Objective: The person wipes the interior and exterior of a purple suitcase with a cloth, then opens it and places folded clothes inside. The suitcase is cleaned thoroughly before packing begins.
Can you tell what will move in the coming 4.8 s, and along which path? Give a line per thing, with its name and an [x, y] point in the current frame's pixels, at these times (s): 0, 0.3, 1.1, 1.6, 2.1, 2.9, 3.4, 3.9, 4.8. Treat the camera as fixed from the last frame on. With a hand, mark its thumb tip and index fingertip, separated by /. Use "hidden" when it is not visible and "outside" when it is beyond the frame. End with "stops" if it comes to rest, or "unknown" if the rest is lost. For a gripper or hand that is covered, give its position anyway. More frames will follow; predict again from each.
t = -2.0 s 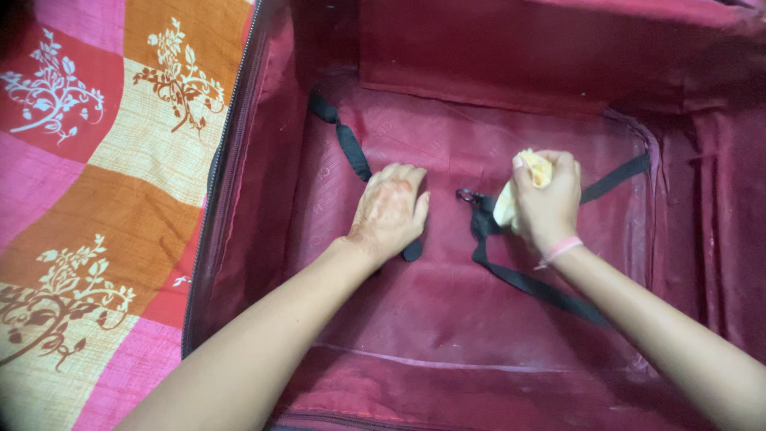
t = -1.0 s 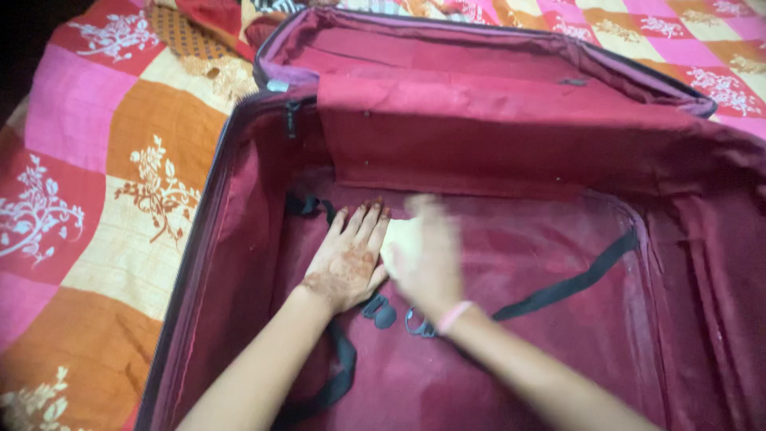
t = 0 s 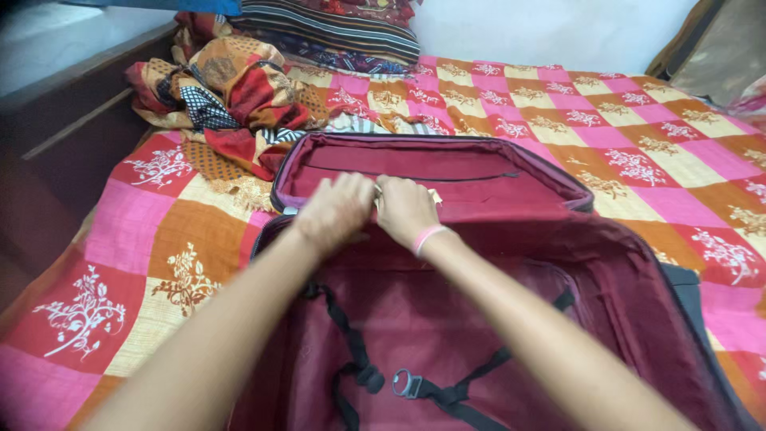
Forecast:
yellow cleaning cloth: [431, 196] [449, 205] [507, 197] [659, 310] [650, 315] [707, 362] outside outside outside
left hand: [366, 225]/[362, 188] [354, 241]/[320, 206] [459, 205]/[430, 195] [619, 247]/[635, 209] [641, 286]/[663, 249] [699, 329]/[717, 282] outside outside outside
right hand: [377, 189]/[379, 192] [440, 199]/[438, 200] [504, 195]/[508, 198] [659, 314]/[679, 305] [658, 286]/[673, 257] [717, 332]/[729, 293] outside outside outside

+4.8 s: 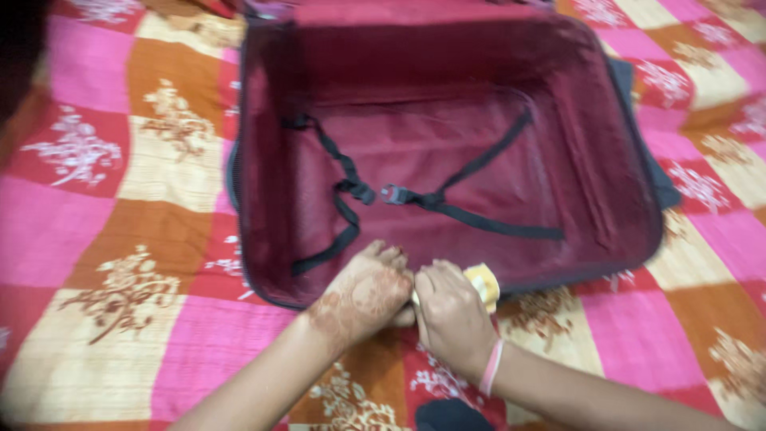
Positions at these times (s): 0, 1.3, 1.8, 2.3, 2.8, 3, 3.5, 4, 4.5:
purple suitcase with red lining: [431, 168] [431, 168] [450, 171] [578, 111] [710, 41] [714, 36] outside [620, 91] [588, 78]
yellow cleaning cloth: [479, 287] [301, 266] [272, 233] outside outside outside hidden hidden hidden
left hand: [405, 318]/[400, 282] [247, 256]/[204, 177] [241, 166]/[251, 172] outside outside outside outside outside outside
right hand: [417, 300]/[417, 286] [239, 243]/[247, 243] [225, 171]/[247, 175] outside outside outside unknown

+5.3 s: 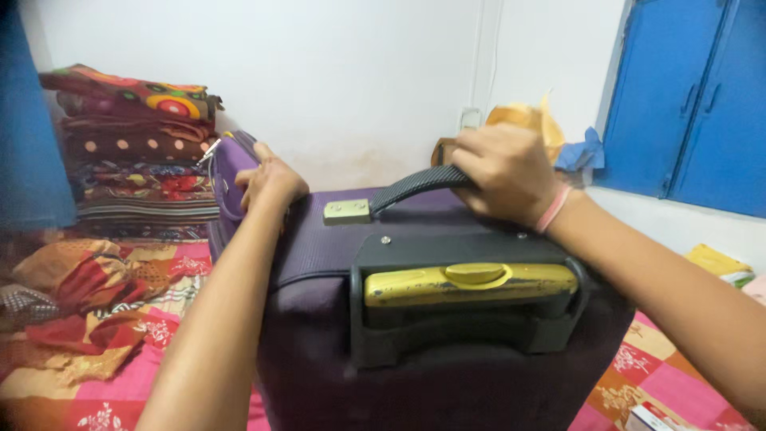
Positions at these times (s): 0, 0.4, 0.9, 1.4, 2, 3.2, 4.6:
purple suitcase with red lining: [437, 335] [422, 307] [387, 327] [412, 326] [418, 324] [394, 336] [234, 393]
yellow cleaning cloth: [529, 127] [510, 159] [486, 155] [484, 167] [538, 201] [505, 252] [242, 299]
left hand: [303, 191]/[255, 152] [314, 207]/[296, 173] [255, 137]/[264, 177] [428, 221]/[405, 209] [424, 224]/[442, 189] [420, 242]/[432, 223] [52, 322]/[15, 305]
right hand: [443, 187]/[464, 169] [435, 193]/[429, 172] [380, 181]/[407, 158] [421, 193]/[422, 193] [465, 239]/[472, 196] [451, 236]/[438, 209] [145, 318]/[148, 281]

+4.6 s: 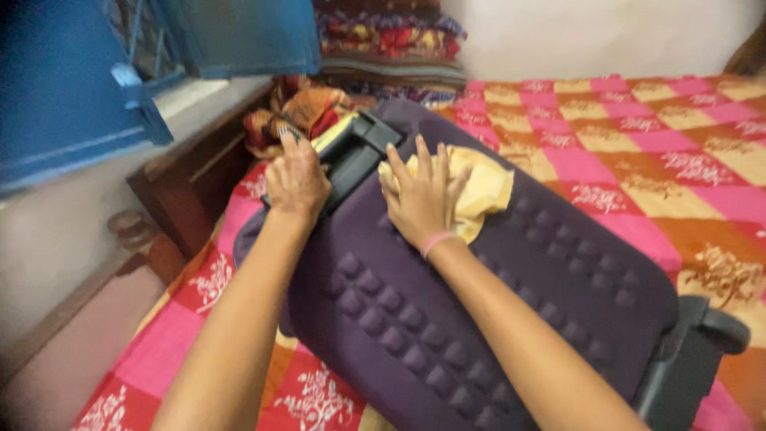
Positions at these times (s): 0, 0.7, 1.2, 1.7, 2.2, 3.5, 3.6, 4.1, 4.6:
purple suitcase with red lining: [485, 281] [404, 307] stops
yellow cleaning cloth: [467, 188] [438, 255] [381, 234] [527, 254] [343, 192] [477, 265] [551, 302] [331, 240] [452, 299]
left hand: [323, 169]/[304, 149] [295, 242]/[251, 214] [326, 231]/[313, 208] [336, 241]/[308, 208] [307, 224]/[290, 206] [489, 313]/[478, 274] [565, 358]/[555, 305] [322, 262]/[323, 240] [476, 356]/[448, 299]
right hand: [384, 184]/[391, 150] [362, 268]/[372, 217] [334, 263]/[339, 212] [477, 260]/[502, 214] [306, 224]/[300, 187] [432, 323]/[438, 276] [492, 353]/[499, 299] [289, 296]/[281, 247] [407, 351]/[411, 301]

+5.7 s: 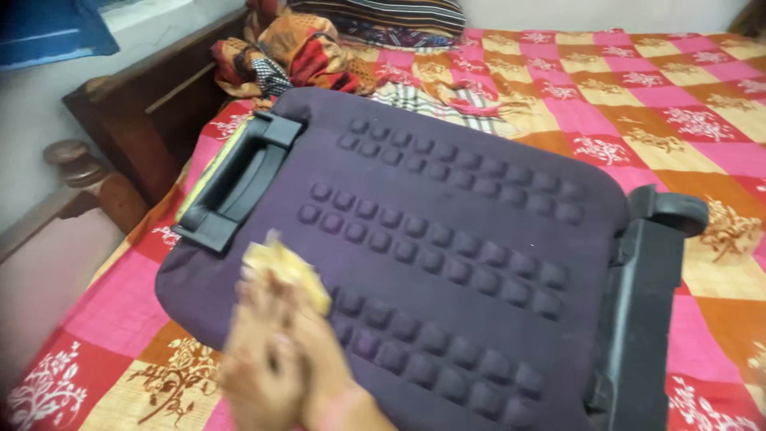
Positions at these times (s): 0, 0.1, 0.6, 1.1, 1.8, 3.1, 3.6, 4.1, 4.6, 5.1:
yellow cleaning cloth: [285, 273] [370, 295] [644, 358] [688, 221] [738, 387] [726, 276] [740, 419] outside outside outside
left hand: [279, 330]/[284, 276] [377, 363]/[375, 301] outside/[714, 387] outside outside/[728, 375] [699, 307]/[721, 254] [691, 311]/[717, 265] [705, 318]/[720, 255] [697, 324]/[717, 262] [693, 310]/[701, 249]
right hand: [228, 326]/[216, 268] [262, 323]/[252, 266] [534, 372]/[544, 308] [709, 258]/[717, 213] [718, 419]/[706, 394] [735, 277]/[713, 277] outside/[723, 412] outside outside/[709, 430] [726, 290]/[716, 261]

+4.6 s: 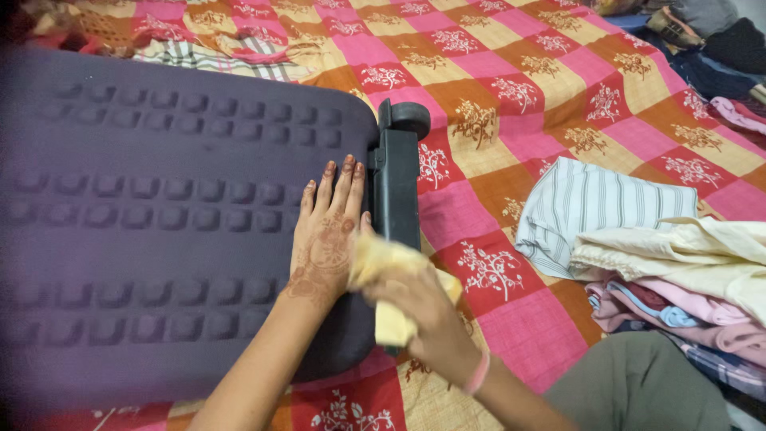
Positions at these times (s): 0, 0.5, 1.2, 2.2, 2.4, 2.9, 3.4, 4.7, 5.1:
yellow cleaning cloth: [397, 285] [380, 153] outside outside outside outside outside outside outside
left hand: [366, 219]/[357, 167] [352, 211]/[337, 161] outside outside outside outside outside outside outside
right hand: [404, 319]/[371, 295] [369, 186]/[350, 166] outside outside outside outside outside outside outside

